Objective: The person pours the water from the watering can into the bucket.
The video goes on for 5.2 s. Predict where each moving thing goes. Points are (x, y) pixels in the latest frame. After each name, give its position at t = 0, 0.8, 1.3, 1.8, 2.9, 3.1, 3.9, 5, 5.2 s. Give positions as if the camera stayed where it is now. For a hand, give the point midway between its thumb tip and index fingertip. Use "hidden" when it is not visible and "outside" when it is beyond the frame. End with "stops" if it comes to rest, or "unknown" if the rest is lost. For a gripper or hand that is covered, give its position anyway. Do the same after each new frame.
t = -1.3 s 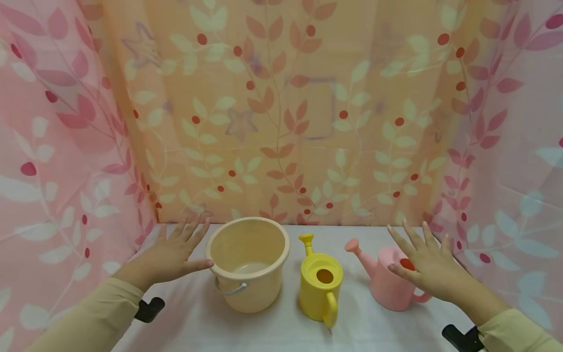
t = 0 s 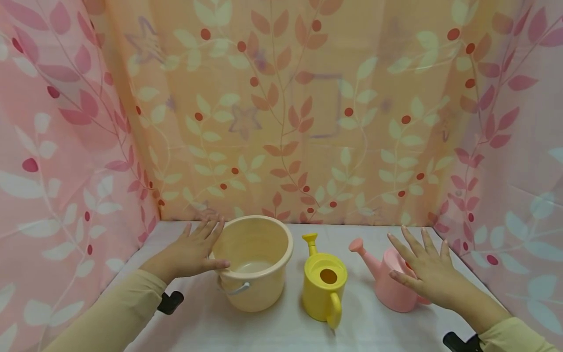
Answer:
yellow watering can: (324, 286) (324, 286) (324, 286) (324, 286) (324, 286) (324, 286) (324, 287) (336, 291) (338, 291)
right hand: (390, 255) (384, 255) (381, 255) (373, 259) (352, 295) (345, 302) (332, 314) (361, 311) (364, 304)

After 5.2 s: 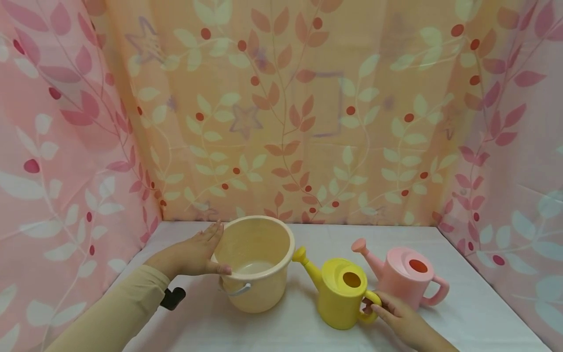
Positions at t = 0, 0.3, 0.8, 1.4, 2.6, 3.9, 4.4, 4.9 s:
yellow watering can: (340, 292) (347, 295) (349, 295) (346, 295) (361, 282) (343, 232) (335, 229) (330, 228)
right hand: (366, 305) (374, 298) (374, 295) (375, 298) (392, 281) (368, 223) (356, 216) (348, 214)

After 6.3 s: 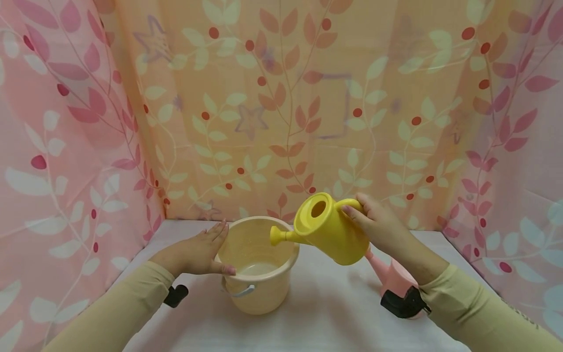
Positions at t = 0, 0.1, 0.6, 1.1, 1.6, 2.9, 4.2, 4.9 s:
yellow watering can: (332, 229) (332, 229) (330, 228) (328, 226) (325, 224) stops

